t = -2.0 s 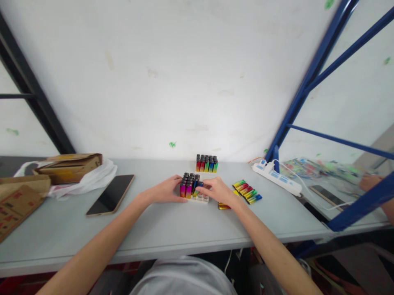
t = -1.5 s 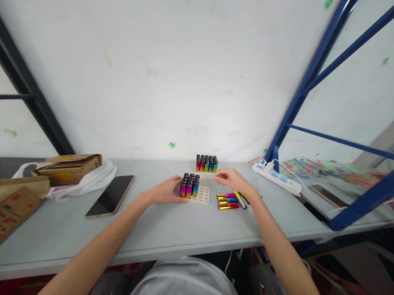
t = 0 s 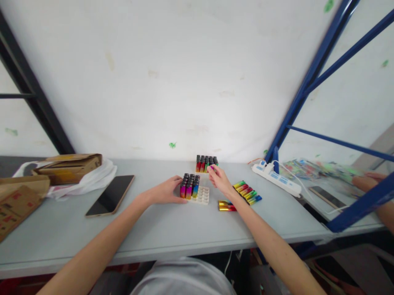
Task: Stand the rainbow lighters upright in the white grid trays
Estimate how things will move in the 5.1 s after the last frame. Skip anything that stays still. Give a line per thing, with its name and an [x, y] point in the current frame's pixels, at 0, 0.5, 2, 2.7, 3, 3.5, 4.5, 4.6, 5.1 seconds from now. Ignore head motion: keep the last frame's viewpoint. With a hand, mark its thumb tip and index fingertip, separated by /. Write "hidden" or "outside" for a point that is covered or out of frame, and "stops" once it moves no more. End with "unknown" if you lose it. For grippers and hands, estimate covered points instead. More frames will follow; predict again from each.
magenta and gold lighter: [214, 170] [215, 174] [199, 191] [195, 192] stops
blue and gold lighter: [225, 202] [225, 202] [225, 202] [225, 202] [225, 202] [224, 196] [215, 173] stops
right hand: [207, 167]/[209, 174] [209, 172]/[214, 180] [197, 192]/[201, 198] [210, 183]/[212, 188] [231, 197]/[230, 197] [230, 197]/[229, 195] [208, 170]/[212, 179] [208, 171]/[214, 181] [209, 171]/[215, 181]

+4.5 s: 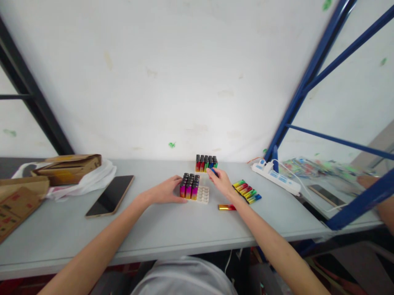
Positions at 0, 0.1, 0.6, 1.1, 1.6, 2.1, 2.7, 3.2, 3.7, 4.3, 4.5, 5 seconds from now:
blue and gold lighter: [215, 173] [216, 174] [216, 174] [215, 173] [206, 179] [203, 181] stops
green and gold lighter: [239, 184] [239, 184] [239, 184] [239, 184] [239, 184] [239, 184] [239, 184] [231, 179] [224, 176] [219, 172] stops
right hand: [207, 169]/[211, 179] [208, 171]/[214, 181] [209, 171]/[215, 180] [208, 171]/[211, 178] [203, 177]/[208, 184] [200, 183]/[206, 187] [235, 175]/[240, 173] [227, 178]/[230, 171] [219, 172]/[221, 174] [211, 168]/[217, 178] [211, 172]/[218, 180] [211, 172]/[217, 180]

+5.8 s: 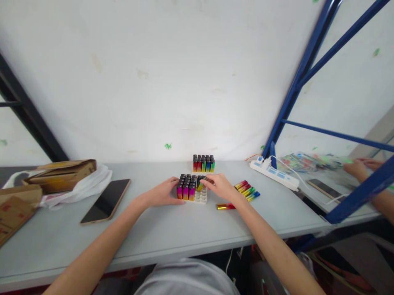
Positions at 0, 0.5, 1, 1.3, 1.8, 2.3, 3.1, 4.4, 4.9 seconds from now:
red and gold lighter: [241, 184] [241, 184] [240, 181] [226, 175] [216, 168] [214, 173] [215, 175] [199, 188] [199, 188]
red and gold lighter: [226, 206] [226, 206] [226, 206] [226, 206] [226, 206] [226, 206] [226, 206] [226, 206] [222, 196]
right hand: [201, 181]/[209, 188] [208, 179]/[212, 184] [232, 181]/[240, 178] [223, 175]/[223, 167] [211, 166]/[211, 167] [206, 171]/[213, 180] [209, 173]/[214, 181] [210, 187]/[213, 189] [225, 200]/[225, 196]

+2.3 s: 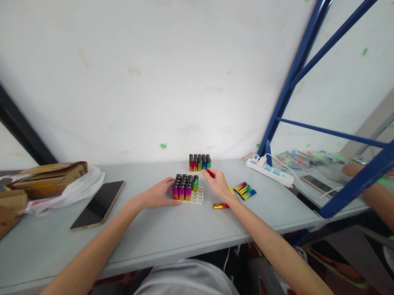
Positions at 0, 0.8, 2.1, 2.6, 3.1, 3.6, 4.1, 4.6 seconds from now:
red and gold lighter: [211, 173] [212, 174] [195, 188] stops
red and gold lighter: [222, 206] [222, 206] [222, 206] [218, 196] [215, 170] [214, 173] stops
right hand: [202, 170]/[210, 180] [205, 172]/[211, 181] [207, 187]/[210, 189] [222, 200]/[221, 196] [213, 164]/[210, 166] [207, 169]/[212, 180] stops

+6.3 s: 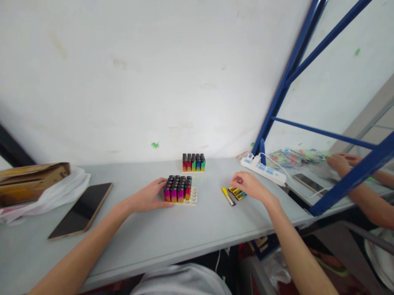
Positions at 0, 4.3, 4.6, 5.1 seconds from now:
silver and gold lighter: [228, 197] [201, 185] [194, 197] [186, 196]
right hand: [229, 184]/[232, 185] [199, 177]/[199, 184] [191, 190]/[200, 199] [186, 196]/[191, 197]

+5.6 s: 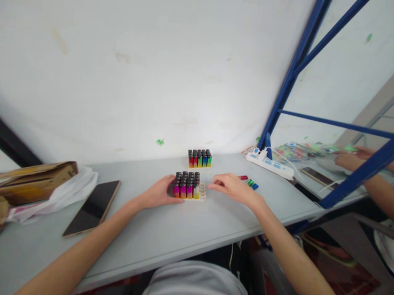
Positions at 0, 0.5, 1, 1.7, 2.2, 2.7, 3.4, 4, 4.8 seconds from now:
red and gold lighter: [243, 178] [237, 175] [223, 160] [214, 169] [213, 169] [211, 169] [202, 177] stops
green and gold lighter: [251, 183] [251, 183] [251, 183] [251, 183] [251, 183] [251, 183] [251, 183] [251, 183] [226, 177]
blue and gold lighter: [254, 187] [254, 187] [254, 187] [254, 187] [254, 187] [254, 187] [254, 187] [254, 187] [229, 175]
right hand: [210, 186]/[215, 189] [240, 178]/[241, 177] [224, 154]/[220, 155] [206, 167]/[211, 177] [206, 168]/[212, 178] [205, 167]/[207, 174] [199, 178]/[203, 182] [246, 175]/[252, 176] [225, 176]/[225, 174]

